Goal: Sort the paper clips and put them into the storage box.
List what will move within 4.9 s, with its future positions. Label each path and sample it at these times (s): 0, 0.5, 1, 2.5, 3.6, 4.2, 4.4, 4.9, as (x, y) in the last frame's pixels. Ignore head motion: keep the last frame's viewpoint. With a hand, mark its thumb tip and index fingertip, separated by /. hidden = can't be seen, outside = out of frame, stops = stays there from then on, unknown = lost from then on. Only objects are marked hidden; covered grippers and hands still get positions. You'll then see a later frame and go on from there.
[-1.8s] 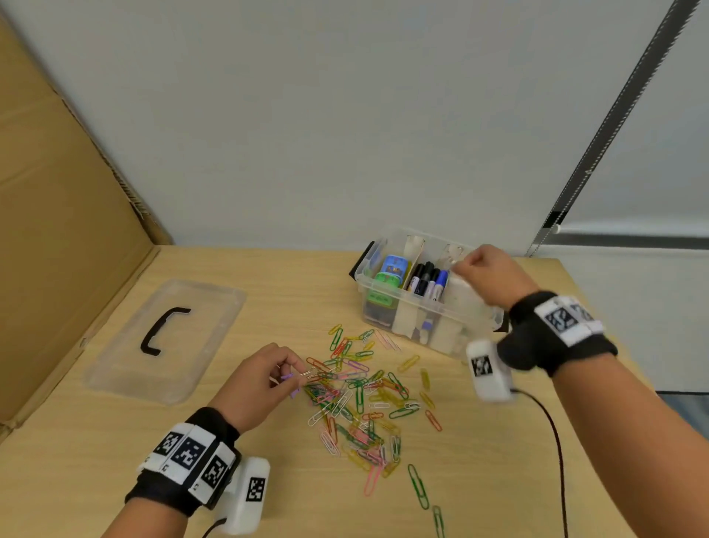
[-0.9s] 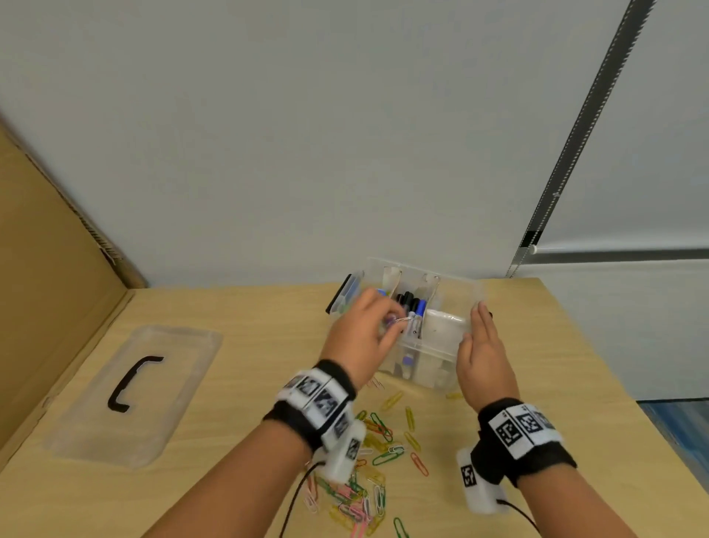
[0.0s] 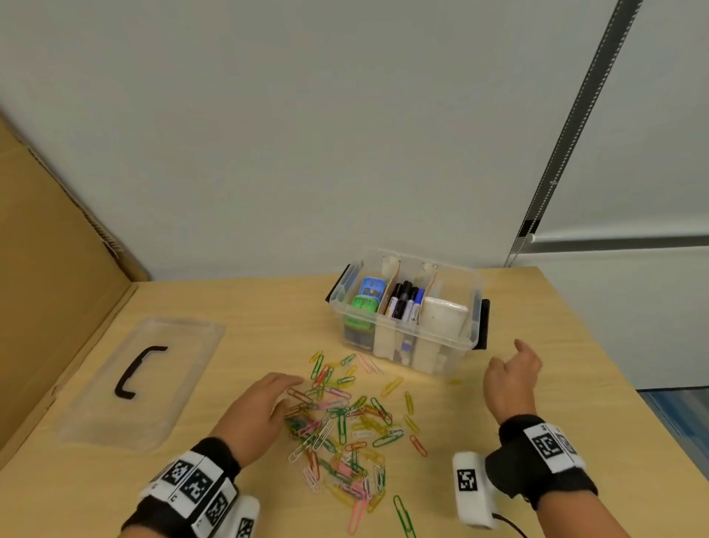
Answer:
pile of colored paper clips: (347, 427) (345, 444) (340, 442) (335, 451) (347, 443) (357, 449) stops
bunch of colored paper clips: hidden hidden hidden hidden (373, 420) (445, 303) (454, 300) hidden
bunch of colored paper clips: hidden hidden hidden hidden (313, 426) (302, 395) (301, 398) (306, 395)
left hand: (290, 395)/(308, 374) (309, 461)/(335, 427) (307, 415)/(338, 377) (303, 473)/(303, 391) (316, 424)/(329, 409) (307, 405)/(317, 385) stops
right hand: (496, 359)/(515, 339) (419, 427)/(415, 396) (399, 442)/(384, 402) (377, 473)/(400, 411) (374, 418)/(361, 415) (444, 300)/(437, 289) (456, 293)/(449, 289) (445, 312)/(430, 307)

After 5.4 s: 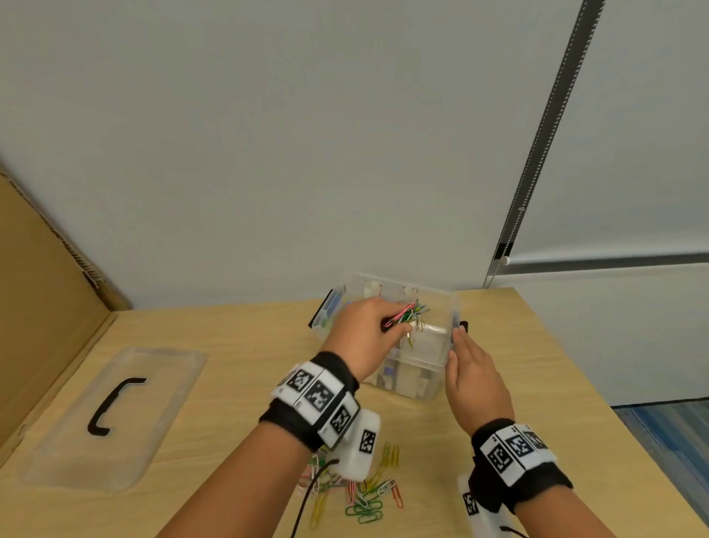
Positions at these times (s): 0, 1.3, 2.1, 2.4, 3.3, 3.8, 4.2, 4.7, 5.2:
pile of colored paper clips: (357, 490) (332, 474) (349, 479) (349, 479) (349, 479) (349, 479) (349, 479) (335, 473) (323, 469)
bunch of colored paper clips: hidden hidden (307, 449) (297, 421) (314, 399) (434, 335) hidden hidden hidden
left hand: (410, 324)/(414, 304) (309, 502)/(323, 429) (314, 449)/(317, 445) (301, 425)/(307, 417) (316, 409)/(324, 400) (422, 336)/(418, 346) (420, 335)/(432, 328) (301, 484)/(284, 419) (318, 475)/(323, 442)
right hand: (453, 353)/(453, 329) (343, 469)/(365, 433) (369, 446)/(361, 448) (399, 365)/(394, 361) (446, 351)/(444, 331) (447, 359)/(445, 333) (448, 358)/(446, 334) (352, 510)/(384, 435) (329, 477)/(335, 451)

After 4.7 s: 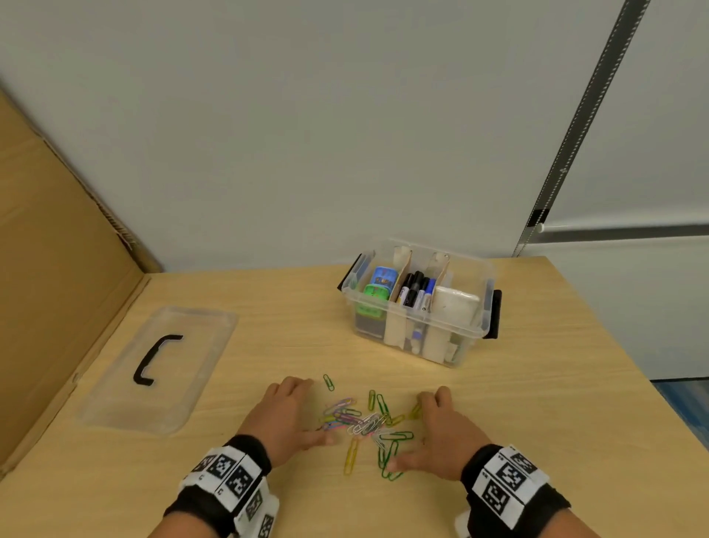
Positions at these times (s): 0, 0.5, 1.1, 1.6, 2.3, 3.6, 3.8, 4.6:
pile of colored paper clips: (368, 425) (357, 421) (370, 438) (370, 438) (370, 438) (370, 438) (370, 438) (366, 453)
bunch of colored paper clips: hidden hidden (351, 411) (334, 384) (335, 379) hidden hidden hidden
left hand: (335, 434)/(316, 375) (350, 427)/(354, 398) (338, 405)/(334, 406) (331, 389)/(341, 381) (332, 388)/(341, 378) (365, 329)/(374, 315) (317, 385)/(333, 358) (341, 427)/(340, 408)
right hand: (386, 459)/(414, 393) (361, 429)/(366, 406) (384, 406)/(378, 408) (417, 336)/(419, 333) (457, 287)/(449, 290) (453, 330)/(456, 299) (404, 403)/(376, 379) (378, 438)/(372, 420)

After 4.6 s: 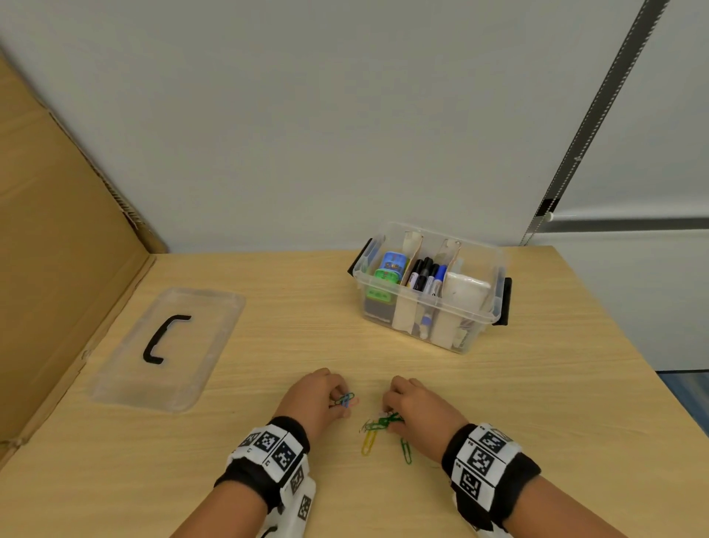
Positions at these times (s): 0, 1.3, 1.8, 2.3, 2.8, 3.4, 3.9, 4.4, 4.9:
bunch of green and pink paper clips: hidden (402, 395) (424, 383) (427, 388) (430, 393) (430, 402) (430, 410) (403, 405) (381, 401)
small bunch of mixed paper clips: (342, 400) (307, 381) (324, 410) hidden hidden hidden hidden (307, 379) (354, 391)
left hand: (350, 408)/(349, 390) (305, 369)/(315, 363) (330, 409)/(321, 403) (322, 378)/(316, 394) (337, 372)/(336, 396) (369, 422)/(362, 424) (358, 426)/(354, 413) (314, 387)/(324, 379) (345, 373)/(353, 371)
right hand: (387, 419)/(381, 402) (405, 392)/(404, 389) (423, 370)/(413, 374) (380, 401)/(383, 396) (420, 364)/(418, 387) (406, 443)/(403, 436) (413, 378)/(415, 398) (370, 403)/(375, 390) (392, 405)/(392, 398)

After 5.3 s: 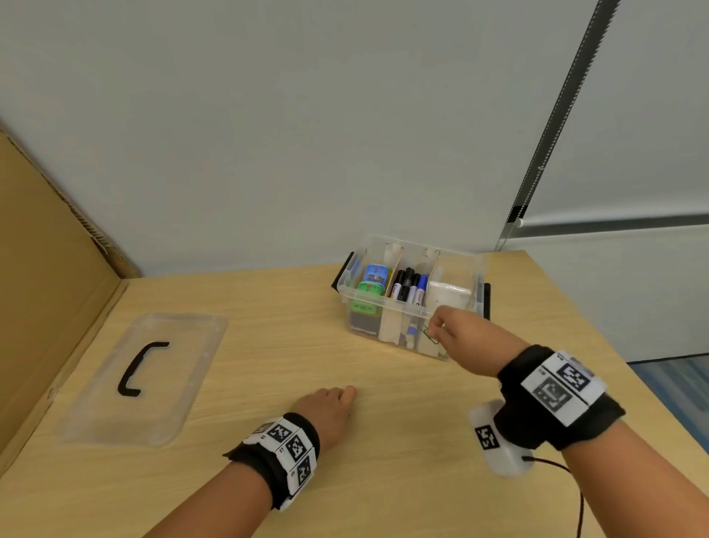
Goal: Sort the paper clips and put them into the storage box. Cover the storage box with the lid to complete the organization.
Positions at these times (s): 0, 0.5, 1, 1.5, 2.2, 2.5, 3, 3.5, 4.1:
clear plastic lid with black handle: (145, 376) (145, 376) (145, 376) (145, 376) (145, 376) (145, 376) (145, 376) (145, 376) (163, 371)
small bunch of mixed paper clips: (334, 404) (321, 399) (306, 394) (333, 361) hidden hidden hidden hidden hidden
left hand: (337, 411)/(349, 391) (333, 408)/(325, 395) (308, 390)/(303, 398) (335, 363)/(330, 373) (445, 315)/(438, 316) (453, 305)/(443, 309) (261, 350)/(235, 320) (132, 417)/(58, 413) (110, 384)/(50, 392)
right hand: (428, 326)/(430, 338) (446, 292)/(447, 291) (436, 318)/(436, 301) (471, 287)/(473, 268) (467, 297)/(478, 270) (466, 296)/(477, 268) (445, 292)/(456, 257) (228, 337)/(241, 309) (212, 322)/(242, 312)

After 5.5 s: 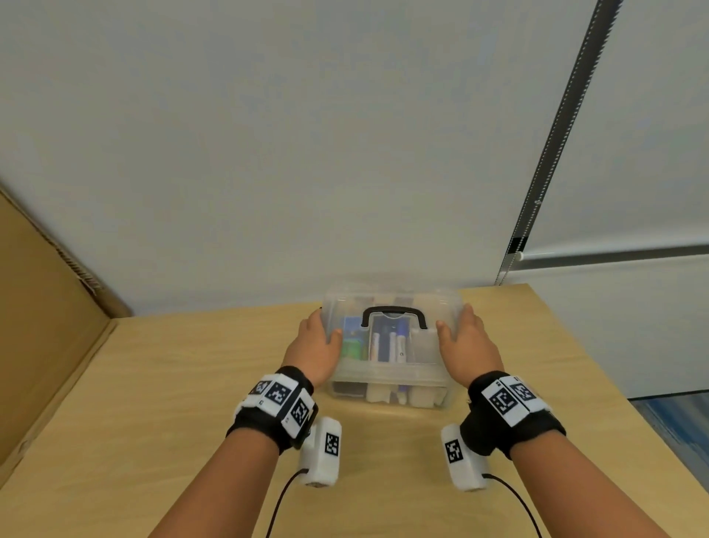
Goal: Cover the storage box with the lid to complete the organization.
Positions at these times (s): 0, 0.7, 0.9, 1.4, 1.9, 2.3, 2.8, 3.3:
left hand: (339, 326)/(327, 308) (358, 333)/(305, 313) (360, 335)/(303, 311) (365, 334)/(315, 318) (361, 330)/(315, 304) (361, 327)/(315, 307) (360, 325)/(315, 306) (339, 326)/(312, 315)
right hand: (441, 321)/(468, 303) (406, 323)/(456, 299) (405, 326)/(454, 299) (406, 327)/(454, 297) (405, 325)/(463, 314) (403, 317)/(456, 295) (406, 313)/(453, 302) (426, 315)/(462, 296)

